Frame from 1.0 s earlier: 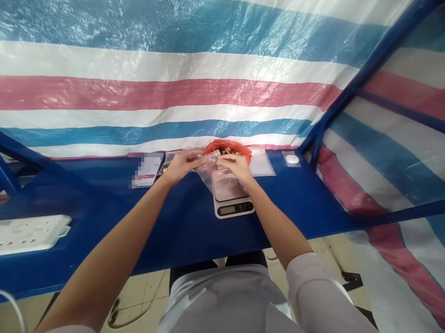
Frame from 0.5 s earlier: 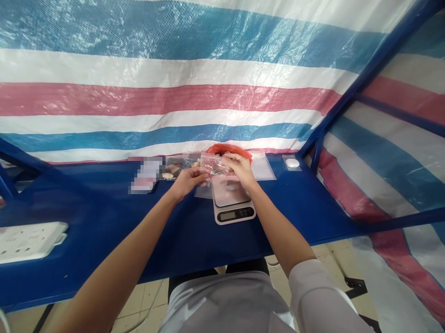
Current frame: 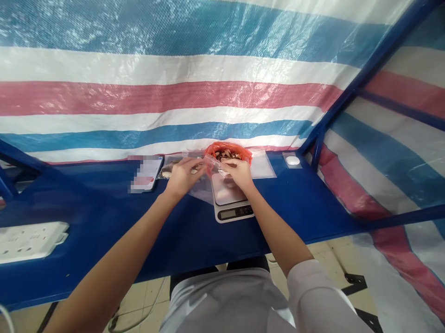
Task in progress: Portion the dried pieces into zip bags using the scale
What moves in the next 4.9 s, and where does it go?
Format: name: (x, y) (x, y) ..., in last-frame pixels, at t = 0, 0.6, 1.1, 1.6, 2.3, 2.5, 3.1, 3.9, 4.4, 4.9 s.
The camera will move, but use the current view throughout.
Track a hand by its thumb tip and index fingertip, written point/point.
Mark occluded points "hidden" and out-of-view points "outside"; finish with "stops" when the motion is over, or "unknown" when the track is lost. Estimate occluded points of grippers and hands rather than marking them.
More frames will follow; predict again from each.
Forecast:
clear zip bag: (207, 179) (208, 183) (211, 184) (209, 185) (211, 182) (211, 183) (211, 182) (218, 176) stops
left hand: (206, 166)/(206, 162) (217, 159)/(215, 171) (222, 168)/(218, 173) (222, 170)/(220, 174) (218, 172)/(214, 176) (220, 168)/(217, 174) (209, 173)/(204, 177) (224, 182)/(217, 157) stops
right hand: (220, 164)/(220, 165) (219, 170)/(218, 170) (222, 167)/(220, 169) (220, 174)/(219, 174) (225, 167)/(224, 170) (223, 170)/(221, 172) (226, 171)/(224, 171) (223, 169)/(222, 169) (219, 166)/(217, 166) (218, 166)/(216, 171)

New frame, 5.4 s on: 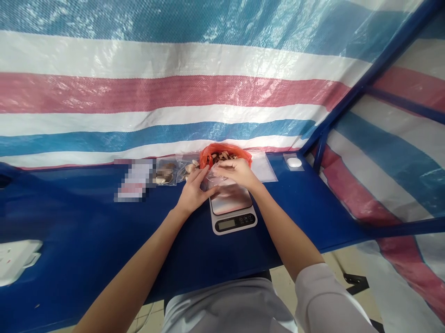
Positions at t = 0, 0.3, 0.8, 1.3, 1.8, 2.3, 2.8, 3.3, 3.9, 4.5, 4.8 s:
clear zip bag: (213, 180) (213, 181) (212, 178) (206, 171) (206, 166) (206, 167) (207, 168) (205, 167) (205, 168) (208, 173) (208, 174)
first handful of dried slices: hidden hidden hidden hidden hidden hidden hidden hidden (225, 163) (215, 166) (214, 168)
left hand: (218, 187)/(210, 165) (217, 188)/(211, 167) (223, 183)/(216, 161) (217, 174)/(209, 158) (216, 169)/(209, 154) (216, 171)/(209, 156) (217, 172)/(211, 157) (215, 171)/(209, 156) (215, 171)/(210, 157) (221, 178)/(217, 161) (222, 179)/(219, 160)
right hand: (212, 172)/(211, 170) (214, 170)/(211, 171) (210, 174)/(209, 174) (225, 158)/(225, 165) (221, 163)/(217, 163) (221, 163)/(220, 164) (225, 160)/(221, 160) (226, 164)/(221, 165) (225, 162)/(222, 165) (217, 165)/(212, 166) (216, 167)/(213, 171)

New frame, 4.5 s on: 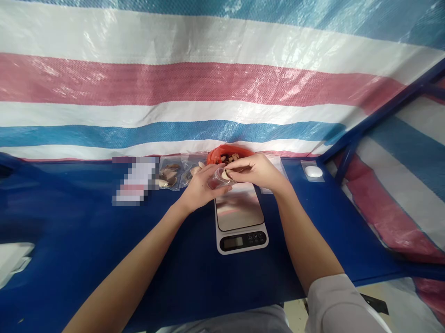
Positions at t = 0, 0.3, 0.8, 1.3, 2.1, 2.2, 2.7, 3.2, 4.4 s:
second handful of dried slices: hidden hidden hidden hidden hidden hidden hidden (233, 172) (236, 162)
left hand: (231, 187)/(228, 166) (233, 189)/(230, 166) (231, 185)/(227, 160) (222, 176)/(217, 161) stops
right hand: (228, 174)/(222, 174) (227, 175)/(222, 179) (225, 174)/(220, 177) (239, 172)/(234, 175) (231, 174)/(238, 177) (230, 174)/(236, 177) (233, 174)/(235, 175) (235, 173)/(229, 172) (237, 163)/(234, 166)

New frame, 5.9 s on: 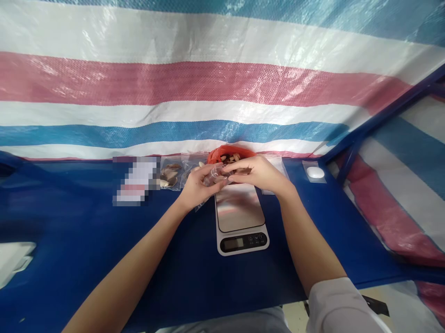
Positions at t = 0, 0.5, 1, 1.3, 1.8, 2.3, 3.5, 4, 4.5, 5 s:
clear zip bag: (211, 180) (211, 179) (211, 178) (208, 175) (208, 176) (209, 177) (212, 180) (210, 181) (210, 184) (209, 192)
third handful of dried slices: hidden hidden hidden hidden (242, 173) (236, 172) (223, 175) (222, 174) hidden hidden
left hand: (228, 182)/(225, 166) (226, 181)/(224, 170) (224, 179)/(222, 165) (220, 176)/(218, 162) (220, 178)/(218, 161) (221, 179)/(220, 165) (227, 184)/(228, 166) (226, 184)/(224, 159) (227, 184)/(222, 156) (216, 174)/(216, 175)
right hand: (230, 178)/(221, 173) (231, 177)/(226, 181) (233, 173)/(227, 173) (247, 167)/(242, 167) (244, 174)/(242, 181) (236, 171)/(233, 175) (224, 176)/(218, 183) (223, 179)/(213, 180) (222, 175)/(221, 182) (224, 177)/(219, 179)

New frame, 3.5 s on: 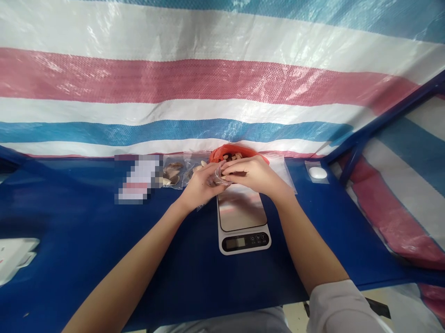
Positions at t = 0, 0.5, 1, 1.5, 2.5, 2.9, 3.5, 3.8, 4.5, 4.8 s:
clear zip bag: (214, 179) (212, 180) (212, 183) (211, 191) (241, 194) stops
left hand: (229, 184)/(231, 165) (229, 184)/(227, 158) (230, 184)/(224, 155) (218, 173)/(218, 174) (225, 204)/(228, 189) (228, 203)/(230, 188) (207, 206)/(207, 191) (208, 211)/(206, 192) stops
right hand: (226, 175)/(220, 182) (226, 178)/(216, 179) (225, 175)/(223, 181) (227, 177)/(221, 179) (265, 195)/(261, 192) (269, 195)/(264, 191) (277, 193)/(273, 185) (272, 199)/(268, 188) stops

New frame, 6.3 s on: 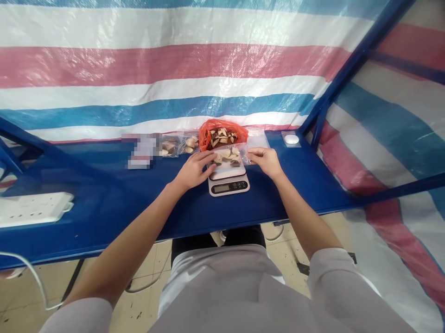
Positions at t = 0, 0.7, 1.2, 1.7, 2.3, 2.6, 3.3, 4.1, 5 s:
clear zip bag: (228, 158) (222, 153) (217, 157) (223, 158) (225, 159) (224, 162) (225, 161) (225, 163) (226, 165)
left hand: (215, 165)/(217, 156) (220, 136)/(221, 132) (222, 135)/(222, 138) (215, 132)/(213, 139) (212, 138)/(214, 142) (210, 141)/(211, 143) (210, 140)/(211, 144) (213, 144)/(212, 146) (216, 145)/(216, 149)
right hand: (244, 154)/(245, 151) (233, 141)/(225, 138) (229, 138)/(226, 136) (227, 135)/(226, 138) (230, 137)/(232, 141) (231, 138)/(232, 141) (231, 137)/(232, 141) (228, 140)/(229, 144) (227, 143)/(229, 145)

